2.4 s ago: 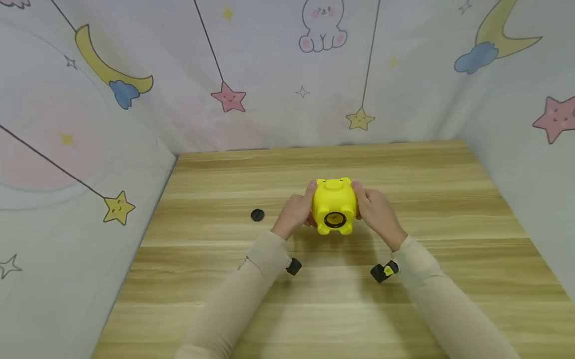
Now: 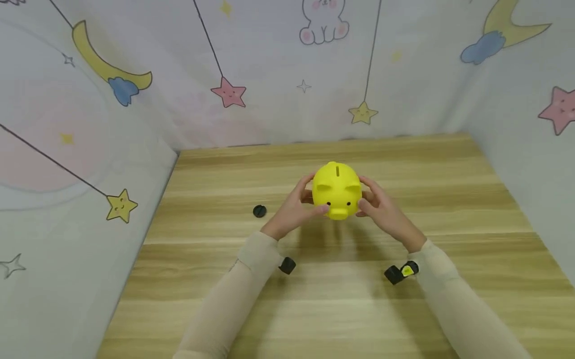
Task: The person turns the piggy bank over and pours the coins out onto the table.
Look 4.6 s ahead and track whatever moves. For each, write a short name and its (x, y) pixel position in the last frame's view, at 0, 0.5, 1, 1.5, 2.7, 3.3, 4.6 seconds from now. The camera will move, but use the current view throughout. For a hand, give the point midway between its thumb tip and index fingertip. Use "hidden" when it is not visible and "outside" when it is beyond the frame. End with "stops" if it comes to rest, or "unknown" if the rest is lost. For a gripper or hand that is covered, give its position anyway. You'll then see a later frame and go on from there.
yellow piggy bank: (337, 190) (335, 203) (337, 199) (336, 204) stops
left hand: (319, 188) (318, 200) (320, 200) (321, 203) stops
right hand: (349, 187) (344, 199) (346, 199) (344, 205) (345, 200) (344, 203) (347, 206)

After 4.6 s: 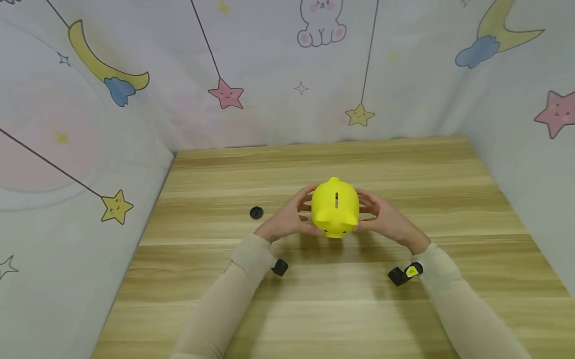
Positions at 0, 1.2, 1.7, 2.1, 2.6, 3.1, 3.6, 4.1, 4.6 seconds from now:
yellow piggy bank: (335, 207) (334, 208) (335, 203) (335, 207) (338, 207) (338, 208) (337, 197) stops

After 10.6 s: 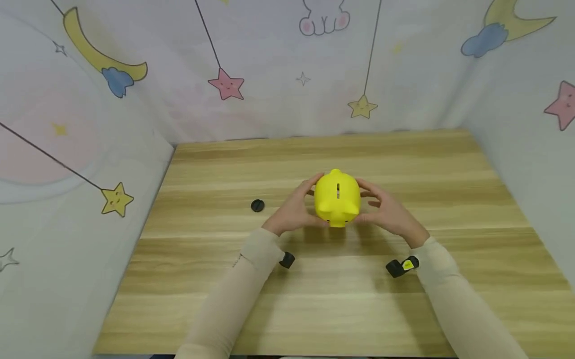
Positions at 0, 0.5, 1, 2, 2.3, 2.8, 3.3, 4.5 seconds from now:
yellow piggy bank: (338, 198) (336, 195) (338, 202) (337, 193) (337, 195) (336, 211) (336, 192) (336, 209)
right hand: (347, 197) (347, 195) (348, 200) (346, 193) (347, 193) (345, 200) (347, 192) (345, 210)

